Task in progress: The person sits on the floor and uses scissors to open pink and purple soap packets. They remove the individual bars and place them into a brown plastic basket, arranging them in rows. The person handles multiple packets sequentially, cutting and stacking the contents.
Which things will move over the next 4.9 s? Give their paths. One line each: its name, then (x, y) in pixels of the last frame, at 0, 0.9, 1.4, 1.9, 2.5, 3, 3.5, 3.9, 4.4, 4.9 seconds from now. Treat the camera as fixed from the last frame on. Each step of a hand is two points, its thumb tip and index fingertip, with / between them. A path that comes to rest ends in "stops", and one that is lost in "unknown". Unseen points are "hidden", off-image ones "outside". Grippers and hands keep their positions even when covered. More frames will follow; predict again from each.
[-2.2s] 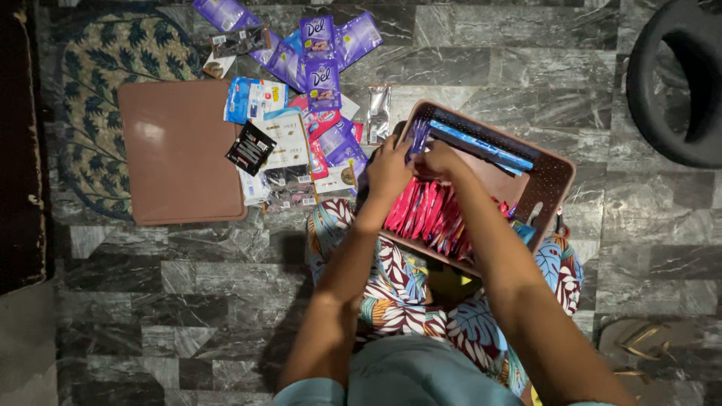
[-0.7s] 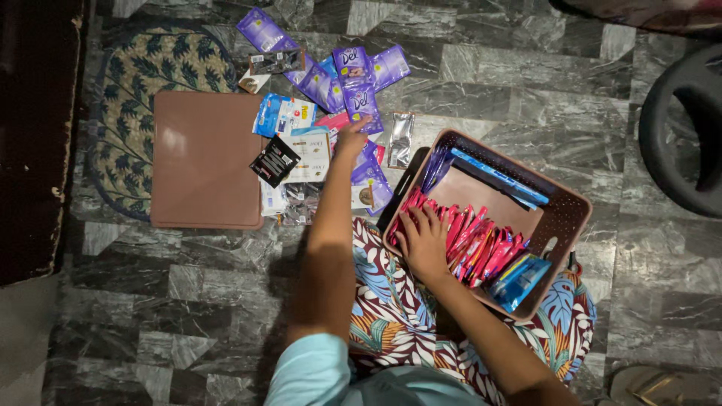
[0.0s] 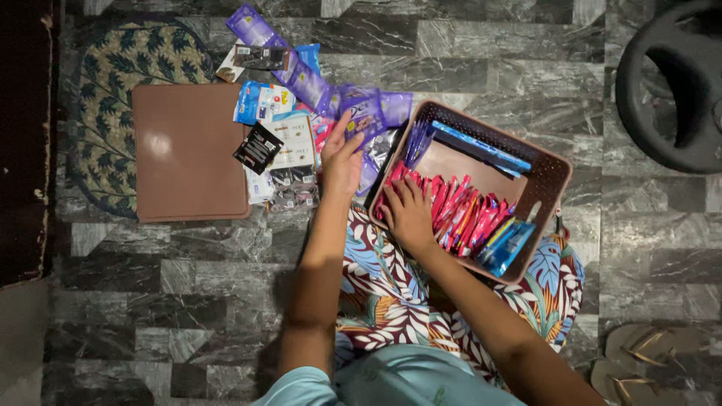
purple Del sachet strip: (352, 109) (410, 191) (403, 186) (405, 192) (398, 201) (400, 191) (399, 170) (383, 191) (385, 200) (384, 206)
left hand: (360, 138)/(352, 114) (422, 217)/(425, 210) (450, 227)/(455, 212) (476, 226)/(470, 229) (465, 258)/(455, 252) (473, 230)/(463, 218) (463, 213)/(459, 177) (454, 227)/(457, 222) (467, 232)/(460, 229) (455, 255)/(445, 243)
right hand: (383, 208)/(388, 186) (451, 236)/(446, 217) (464, 232)/(459, 227) (483, 232)/(479, 234) (480, 255)/(476, 250) (478, 227)/(485, 209) (491, 225)/(493, 217) (502, 234)/(508, 216) (474, 232)/(473, 234) (470, 264)/(473, 256)

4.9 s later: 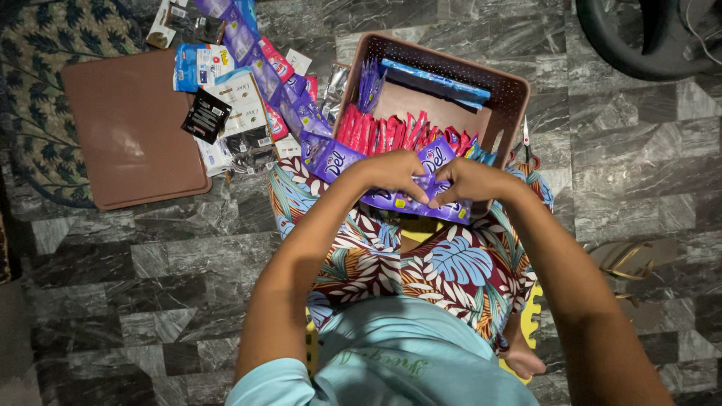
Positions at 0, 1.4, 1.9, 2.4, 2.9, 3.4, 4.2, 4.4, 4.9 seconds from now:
purple Del sachet strip: (334, 160) (329, 146) (325, 154) (339, 159) (334, 166) (333, 164) (328, 139) (334, 134) (337, 146)
left hand: (420, 202)/(410, 191) (423, 156)/(416, 128) (402, 173)/(407, 165) (429, 177)/(428, 177) (423, 208)/(413, 194) (423, 180)/(415, 175) (430, 163)/(419, 137) (403, 164)/(400, 149) (414, 180)/(419, 168)
right hand: (436, 209)/(439, 200) (440, 167)/(440, 154) (466, 179)/(464, 163) (436, 185)/(445, 186) (437, 216)/(436, 202) (440, 188)/(437, 182) (444, 168)/(443, 157) (466, 161)/(465, 143) (443, 175)/(445, 128)

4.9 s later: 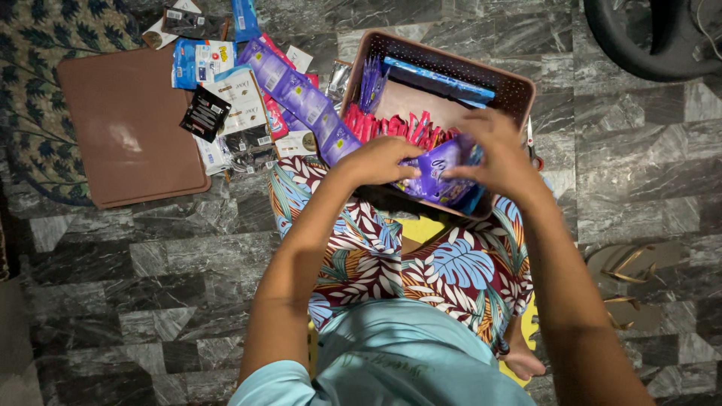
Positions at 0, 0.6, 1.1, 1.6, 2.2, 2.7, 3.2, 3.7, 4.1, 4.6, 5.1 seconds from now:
purple Del sachet strip: (338, 143) (340, 147) (340, 155) (339, 139) (345, 132) (389, 166) (389, 181) (394, 178) (384, 178) (378, 149) (401, 153)
left hand: (417, 178)/(422, 165) (424, 188)/(412, 180) (417, 211)/(415, 197) (424, 149)/(421, 149) (435, 145)/(425, 112) (407, 166)/(414, 150) (427, 184)/(435, 170) (433, 174)/(434, 164) (432, 179)/(423, 173) (440, 145)/(444, 130) (401, 160)/(402, 146)
right hand: (446, 174)/(449, 126) (433, 179)/(433, 181) (434, 211)/(433, 194) (446, 162)/(448, 156) (435, 150)/(438, 133) (475, 146)/(476, 134) (443, 187)/(443, 177) (446, 179)/(446, 178) (447, 178)/(444, 170) (443, 180)/(452, 151) (454, 158)/(458, 145)

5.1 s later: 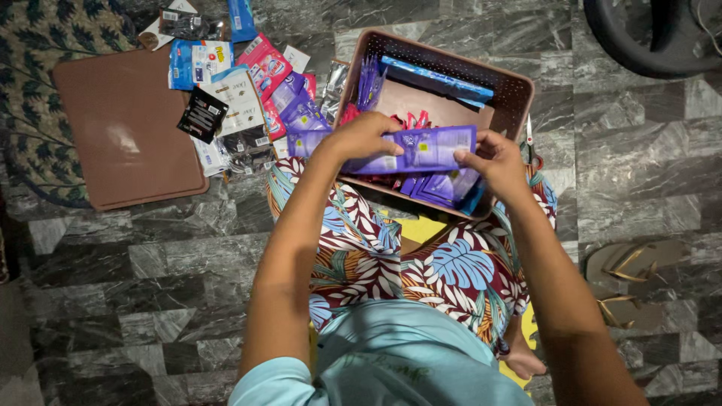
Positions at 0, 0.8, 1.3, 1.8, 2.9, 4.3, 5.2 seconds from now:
purple Del sachet strip: (400, 152) (398, 191) (401, 196) (403, 166) (406, 164) (415, 190) (407, 160)
left hand: (401, 159)/(402, 145) (421, 186)/(416, 176) (424, 202)/(422, 185) (435, 155)/(432, 148) (406, 165)/(410, 149) (430, 194)/(431, 185) (424, 144)/(425, 131)
right hand: (454, 157)/(459, 144) (432, 176)/(429, 177) (437, 204)/(445, 196) (451, 163)/(454, 160) (460, 175)/(462, 162) (447, 193)/(446, 183) (423, 201)/(438, 170)

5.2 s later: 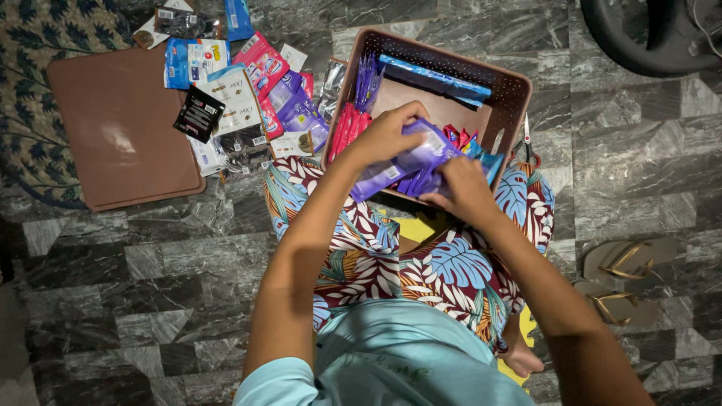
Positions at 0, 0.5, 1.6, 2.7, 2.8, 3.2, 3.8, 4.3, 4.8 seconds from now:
purple Del sachet strip: (406, 158) (439, 154) (430, 202) (400, 162) (396, 163) (388, 177) (391, 180) (440, 155) (443, 172)
left hand: (424, 141)/(425, 129) (417, 170)/(426, 158) (424, 203)/(425, 187) (394, 149)/(397, 138) (388, 153)/(392, 142) (375, 166)/(379, 155) (374, 166)/(382, 160) (424, 159)/(416, 137) (434, 163)/(427, 139)
right hand: (423, 199)/(437, 167) (473, 146)/(477, 134) (444, 210)/(444, 194) (444, 191)/(449, 175) (440, 193)/(450, 158) (438, 205)/(447, 149) (440, 193)/(444, 165) (449, 149)/(451, 148) (441, 172)/(460, 142)

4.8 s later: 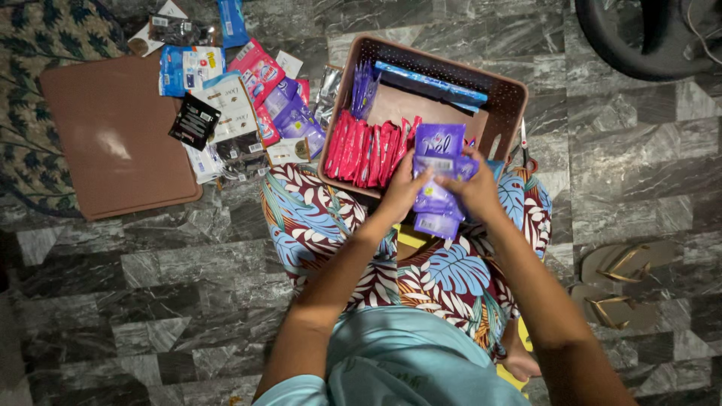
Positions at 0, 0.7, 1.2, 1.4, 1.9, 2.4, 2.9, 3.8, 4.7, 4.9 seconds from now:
purple Del sachet strip: (440, 178) (448, 139) (451, 114) (441, 105) (448, 83) (386, 82) (391, 92) (387, 101) (387, 108) (387, 108)
left hand: (431, 170)/(423, 145) (390, 126)/(426, 120) (394, 106)/(395, 94) (409, 87)/(419, 83) (393, 121)/(387, 110) (390, 140)/(365, 91) (388, 142)/(373, 80) (381, 136)/(384, 84) (311, 136)/(315, 130) (313, 133)/(315, 129)
right hand: (438, 179)/(457, 148) (452, 151)/(467, 128) (458, 114)/(460, 97) (448, 102)/(434, 97) (446, 93)/(448, 73) (396, 89)/(407, 77) (394, 114)/(409, 109) (389, 135)/(393, 139) (406, 115)/(413, 98) (401, 127)/(402, 108)

